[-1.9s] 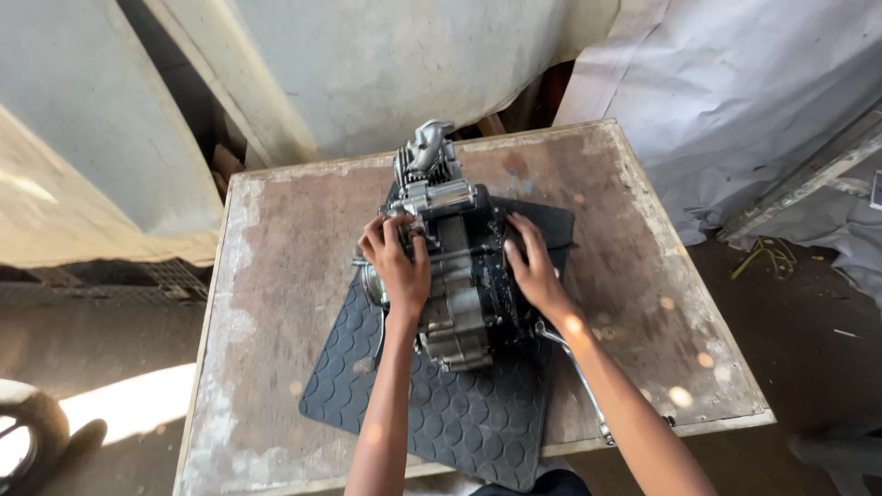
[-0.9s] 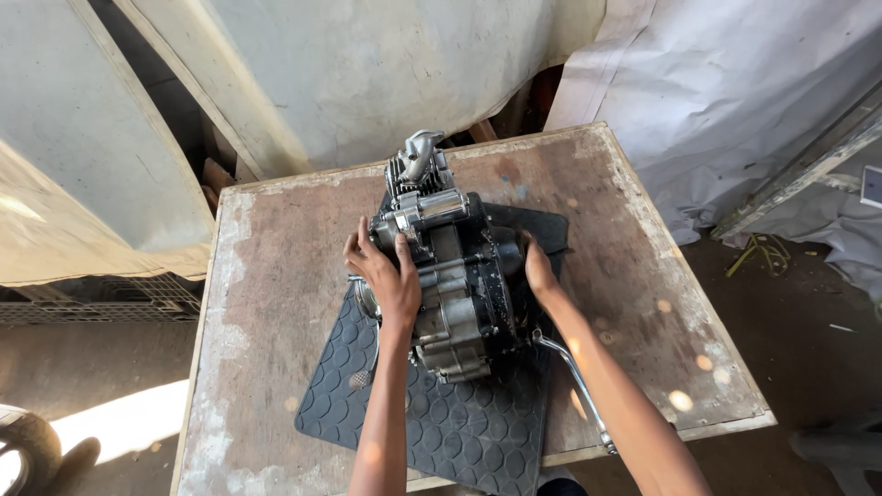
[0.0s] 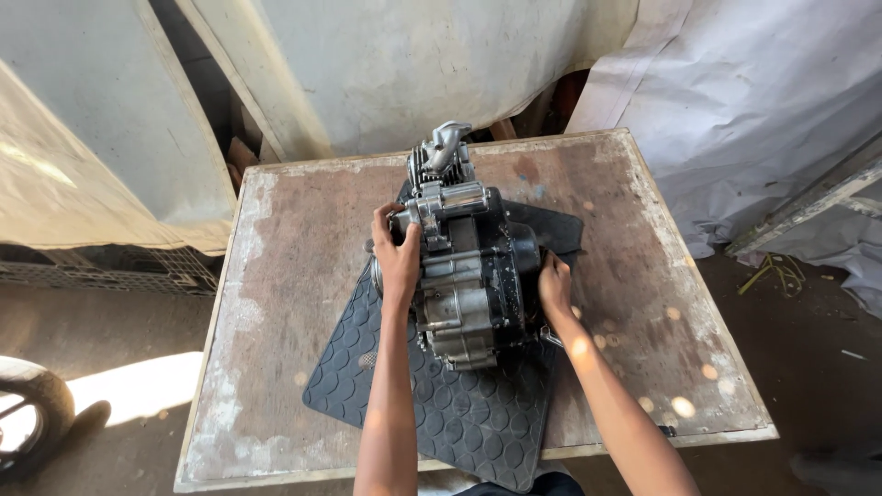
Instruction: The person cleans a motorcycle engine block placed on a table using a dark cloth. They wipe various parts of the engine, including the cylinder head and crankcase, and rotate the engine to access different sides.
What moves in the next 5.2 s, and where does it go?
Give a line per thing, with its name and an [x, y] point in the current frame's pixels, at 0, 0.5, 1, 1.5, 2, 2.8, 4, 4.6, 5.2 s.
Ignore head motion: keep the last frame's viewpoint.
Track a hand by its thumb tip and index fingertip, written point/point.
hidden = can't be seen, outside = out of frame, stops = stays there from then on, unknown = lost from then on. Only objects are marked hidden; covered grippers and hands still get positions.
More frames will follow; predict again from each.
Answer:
dark cloth: [546, 258] [513, 236] [502, 221] [511, 239] [506, 226] [532, 239] [507, 260] [514, 246] [514, 243]
left hand: [418, 227]/[405, 207] [419, 215]/[399, 208] [442, 226]/[397, 210] [440, 225]/[389, 208] [440, 223]/[390, 208] [438, 221]/[388, 207] [437, 222]/[386, 207] [438, 225]/[393, 212] [438, 225]/[394, 211]
right hand: [549, 255]/[542, 251] [508, 244]/[509, 220] [479, 222]/[508, 239] [493, 259]/[515, 231] [507, 212]/[506, 237] [522, 259]/[532, 224] [493, 284]/[497, 244] [499, 281]/[498, 245] [500, 281]/[498, 245]

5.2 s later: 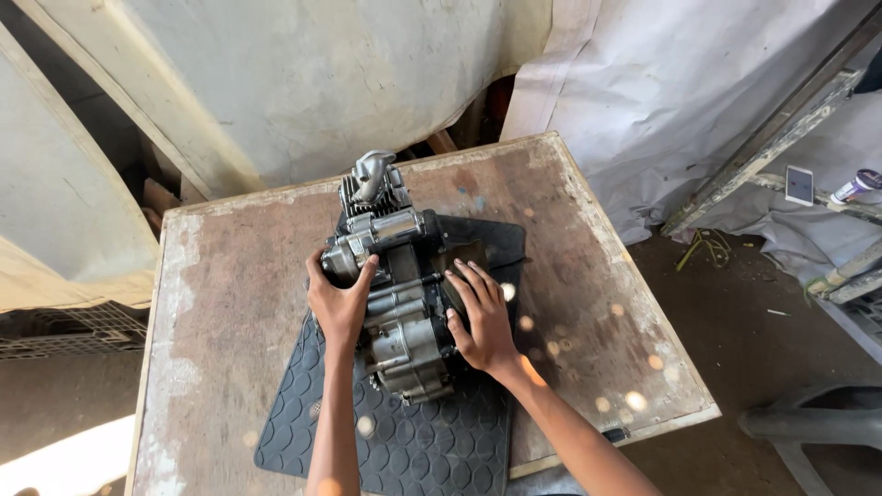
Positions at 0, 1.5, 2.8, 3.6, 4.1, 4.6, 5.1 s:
dark cloth: [459, 270] [460, 266] [475, 254] [493, 266] [490, 273] [492, 270] [484, 258]
left hand: [378, 259]/[330, 248] [379, 255]/[330, 245] [381, 258]/[334, 246] [362, 256]/[334, 244] [358, 259]/[333, 243] [356, 258]/[330, 242] [353, 253]/[328, 245]
right hand: [449, 311]/[443, 274] [447, 284]/[459, 250] [471, 254]/[468, 223] [485, 250]/[485, 242] [484, 251]/[488, 245] [488, 249]/[488, 242] [494, 247]/[483, 218]

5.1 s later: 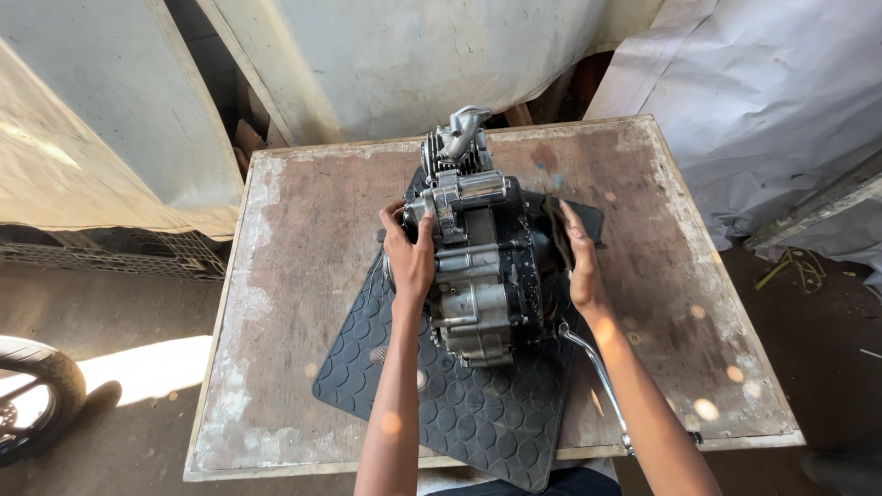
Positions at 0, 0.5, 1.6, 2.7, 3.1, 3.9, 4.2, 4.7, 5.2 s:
dark cloth: [558, 233] [552, 247] [536, 230] [550, 227] [552, 229] [547, 241] [547, 243] [548, 231] [529, 235]
left hand: [429, 210]/[403, 200] [423, 214]/[395, 201] [423, 215]/[397, 201] [421, 213]/[400, 200] [422, 215]/[400, 202] [417, 249]/[396, 225] [415, 238]/[397, 221] [414, 223]/[398, 206] [412, 225]/[399, 211]
right hand: [574, 222]/[561, 193] [555, 231]/[549, 226] [542, 234]/[545, 202] [540, 244]/[543, 225] [541, 245]/[545, 227] [542, 275]/[546, 252] [541, 271]/[546, 250] [537, 256]/[544, 234] [529, 234]/[538, 224]

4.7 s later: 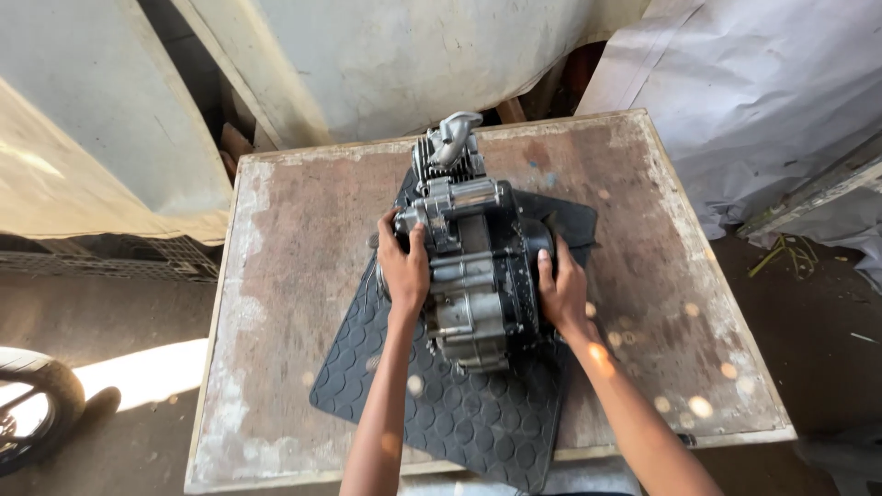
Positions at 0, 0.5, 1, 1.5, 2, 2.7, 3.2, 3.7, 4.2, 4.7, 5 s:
dark cloth: [554, 231] [535, 235] [536, 242] [535, 240] [536, 237] [539, 237] [542, 240] [545, 249] [548, 246] [559, 241] [561, 239]
right hand: [543, 257]/[549, 234] [535, 234]/[543, 223] [533, 241]/[538, 212] [527, 252]/[539, 213] [544, 244]/[537, 208] [553, 243]/[541, 215] [556, 242]/[541, 215] [561, 235]/[549, 212] [560, 241]/[550, 223] [543, 248]/[547, 216] [551, 240]/[546, 225]

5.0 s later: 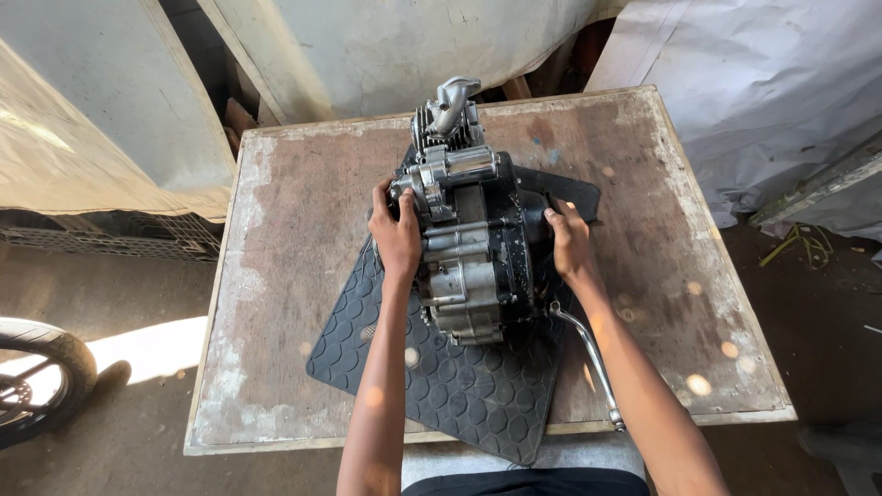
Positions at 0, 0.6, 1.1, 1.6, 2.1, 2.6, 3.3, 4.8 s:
dark cloth: [555, 211] [560, 218] [557, 217] [551, 215] [552, 212] [553, 222] [555, 220] [517, 206]
left hand: [406, 188]/[396, 176] [407, 191]/[397, 176] [407, 189]/[398, 175] [407, 190]/[396, 176] [409, 189]/[398, 176] [413, 216]/[398, 193] [413, 208]/[398, 183] [406, 201]/[392, 182]
right hand: [545, 211]/[541, 197] [566, 212]/[548, 207] [557, 207]/[542, 212] [549, 208]/[541, 199] [551, 208]/[546, 198] [553, 219]/[545, 207] [556, 220]/[546, 207] [512, 229]/[506, 209]

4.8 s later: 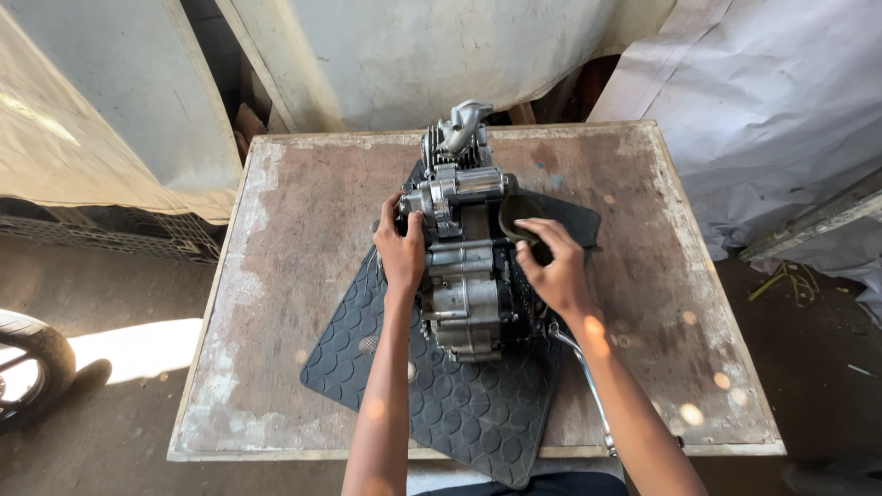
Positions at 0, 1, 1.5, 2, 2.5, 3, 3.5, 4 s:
right hand: [519, 245]/[515, 226] [515, 240]/[508, 225] [517, 239]/[515, 218] [516, 240]/[525, 214] [515, 240]/[550, 204] [508, 232]/[557, 198] [507, 220]/[549, 186] [509, 223]/[550, 190]

